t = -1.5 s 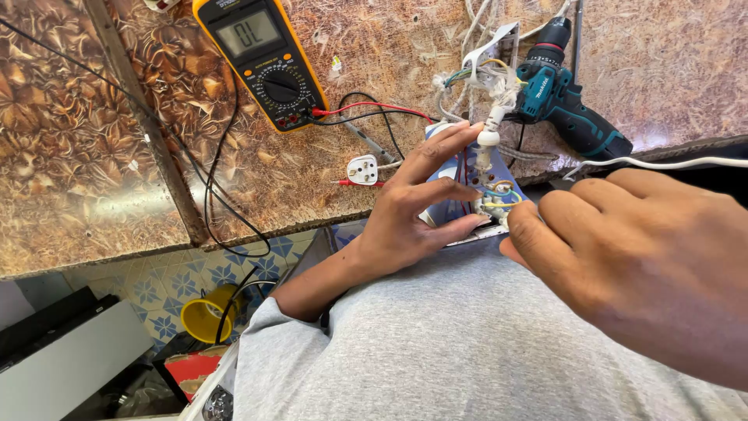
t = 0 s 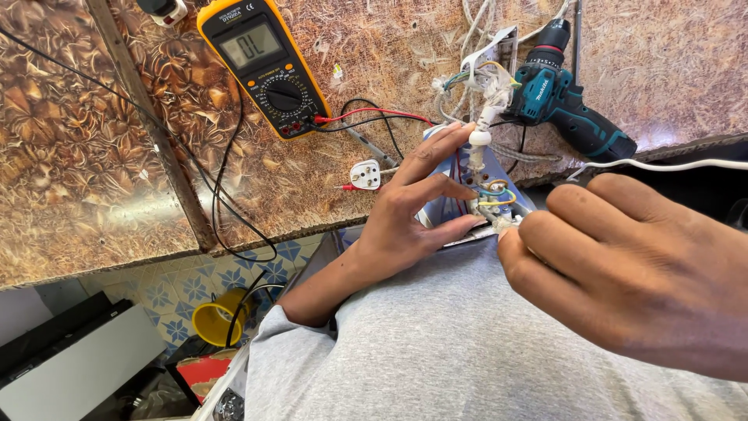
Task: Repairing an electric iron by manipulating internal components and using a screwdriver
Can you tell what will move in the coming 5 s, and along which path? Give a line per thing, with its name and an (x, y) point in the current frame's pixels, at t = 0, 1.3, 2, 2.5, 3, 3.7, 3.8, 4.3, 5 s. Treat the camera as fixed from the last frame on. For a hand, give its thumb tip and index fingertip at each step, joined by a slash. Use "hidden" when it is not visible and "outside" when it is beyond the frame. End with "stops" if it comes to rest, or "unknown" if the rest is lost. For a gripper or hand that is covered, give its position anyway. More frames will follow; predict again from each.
blue and white electric iron: (467, 184) (470, 183) (478, 181) (479, 181) (478, 182) (485, 184) stops
left hand: (482, 220)/(477, 201) (485, 217)/(479, 200) (488, 211)/(486, 199) (492, 209)/(488, 199) (490, 213)/(487, 199) (494, 214)/(495, 203) stops
right hand: (512, 259)/(512, 242) (498, 256)/(526, 217) (525, 243)/(543, 244) (522, 252)/(539, 253) (508, 252)/(550, 230) (543, 247)/(546, 242) (539, 248)/(553, 250) (539, 258)/(553, 262) (543, 258)/(550, 258)

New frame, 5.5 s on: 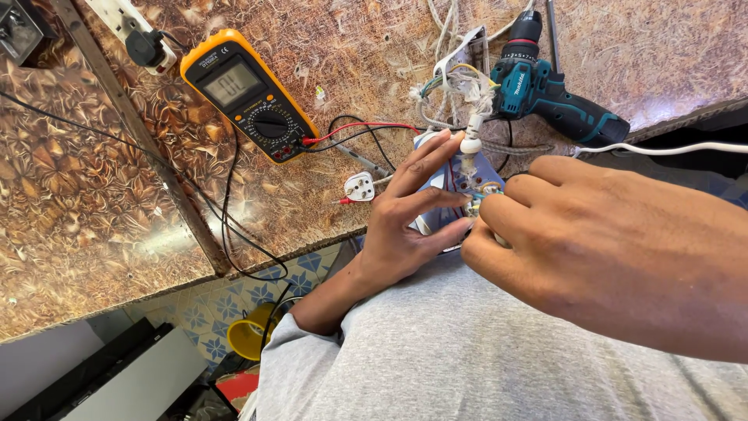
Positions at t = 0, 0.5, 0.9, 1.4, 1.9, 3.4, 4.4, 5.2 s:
blue and white electric iron: (459, 187) (461, 189) (460, 190) (455, 192) (452, 193) (429, 195) (430, 161) (426, 155)
clear-handled tester screwdriver: (500, 239) (506, 239) (506, 247) (516, 234) (547, 217) (513, 240) (496, 244) (508, 248)
left hand: (473, 215)/(471, 206) (475, 219)/(474, 209) (474, 220)/(475, 209) (469, 226)/(466, 211) (462, 230)/(457, 208) (455, 251)/(428, 231) (463, 242)/(446, 225) (442, 220)/(455, 214)
right hand: (509, 257)/(519, 261) (517, 256)/(526, 260) (519, 266)/(519, 261) (530, 261)/(525, 255) (543, 226)/(525, 206) (482, 245)/(471, 235) (468, 246)/(468, 232) (478, 248)/(478, 237)

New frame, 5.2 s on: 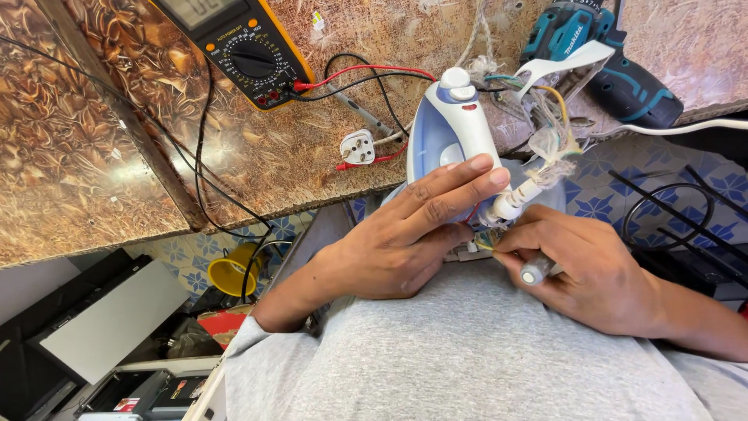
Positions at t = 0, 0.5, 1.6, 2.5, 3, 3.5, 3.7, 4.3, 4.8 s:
blue and white electric iron: (457, 146) (456, 149) (449, 143) (450, 123) stops
clear-handled tester screwdriver: (538, 269) (535, 271) (540, 237) (523, 231) (507, 231) (499, 227) (494, 225) (487, 224) (506, 221)
left hand: (467, 230)/(482, 222) (460, 230)/(478, 224) (453, 228)/(473, 230) (478, 204)/(476, 168) (484, 201)/(481, 155) stops
right hand: (501, 262)/(504, 251) (497, 257)/(503, 248) (494, 232)/(496, 224) (496, 219)/(497, 210) (488, 198)/(492, 202) (490, 198)/(493, 205) (497, 199)/(494, 203) (492, 201)/(492, 206) (481, 199)/(479, 191)

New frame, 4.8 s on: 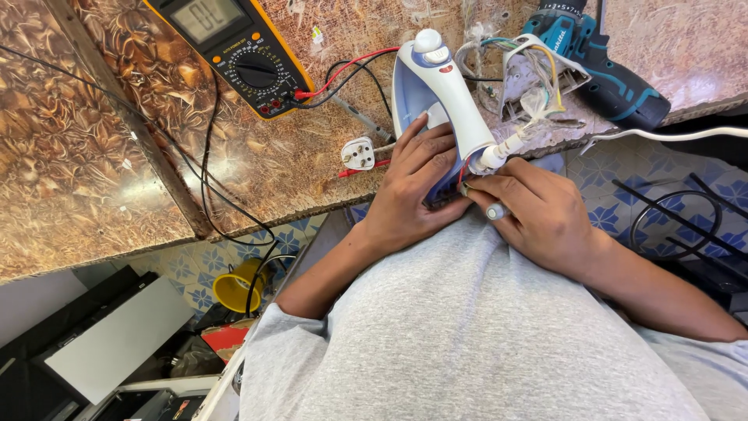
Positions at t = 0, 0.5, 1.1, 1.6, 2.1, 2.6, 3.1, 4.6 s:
blue and white electric iron: (439, 115) (442, 119) (443, 118) (440, 118) (440, 119) (456, 134) (482, 171) (493, 166)
clear-handled tester screwdriver: (499, 210) (497, 217) (495, 220) (496, 218) (492, 217) (523, 221) (542, 222) (567, 183)
left hand: (480, 195)/(472, 149) (478, 199)/(475, 153) (477, 198)/(474, 155) (474, 197)/(474, 154) (474, 195)/(471, 157) (491, 214)/(475, 163) (505, 232)/(499, 189) (509, 223)/(471, 153)
right hand: (474, 190)/(473, 182) (477, 200)/(480, 197) (479, 197)/(477, 195) (477, 197)/(474, 194) (476, 193)/(471, 190) (493, 195)/(480, 188) (499, 207)/(494, 204) (526, 207)/(528, 163)

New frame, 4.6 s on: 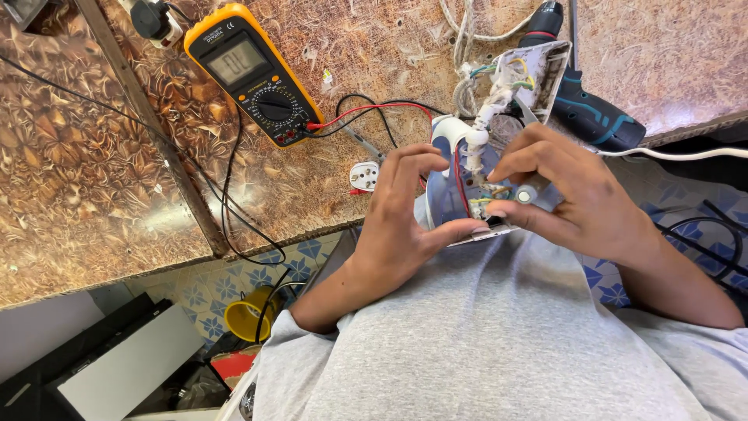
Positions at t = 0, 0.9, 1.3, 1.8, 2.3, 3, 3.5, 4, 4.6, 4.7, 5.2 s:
blue and white electric iron: (465, 178) (462, 169) (458, 169) (466, 167) (458, 165) (456, 167) (463, 169) stops
clear-handled tester screwdriver: (528, 191) (581, 218) (573, 223) (531, 231) (503, 222) (512, 218) (517, 231) (498, 225) (491, 214) (490, 212) (504, 226)
left hand: (482, 226)/(447, 167) (484, 209)/(467, 186) (483, 207)/(465, 186) (486, 208)/(470, 185) (481, 207)/(464, 187) (480, 211)/(461, 191) (484, 216)/(465, 195) (485, 211)/(468, 195) stops
right hand: (495, 212)/(495, 175) (575, 229)/(607, 224) (571, 239)/(601, 234) (516, 263)/(550, 234) (502, 268)/(508, 233) (509, 245)/(525, 209) (486, 256)/(542, 230) (462, 263)/(522, 229) (478, 264)/(504, 221) (478, 263)/(506, 220) (504, 256)/(496, 236)

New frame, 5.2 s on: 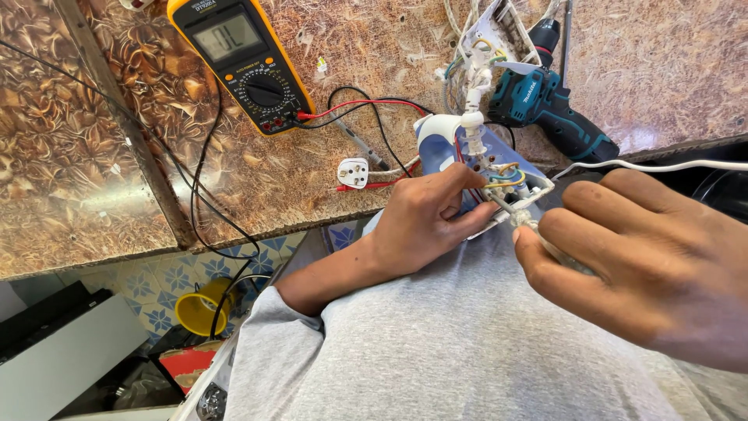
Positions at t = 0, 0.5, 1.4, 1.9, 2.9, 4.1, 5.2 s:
clear-handled tester screwdriver: (535, 230) (529, 213) (562, 225) (579, 261) (575, 241) (543, 254) (513, 233)
left hand: (493, 207)/(478, 193) (497, 215)/(479, 198) (495, 222)/(478, 204) (494, 223)/(480, 203) (485, 229)/(483, 195) (495, 227)/(461, 209) (493, 221)/(473, 202)
right hand: (535, 262)/(525, 240) (556, 261)/(515, 230) (565, 233)/(547, 225) (579, 282)/(558, 256) (576, 262)/(563, 243) (530, 289)/(544, 257) (508, 287)/(530, 244)

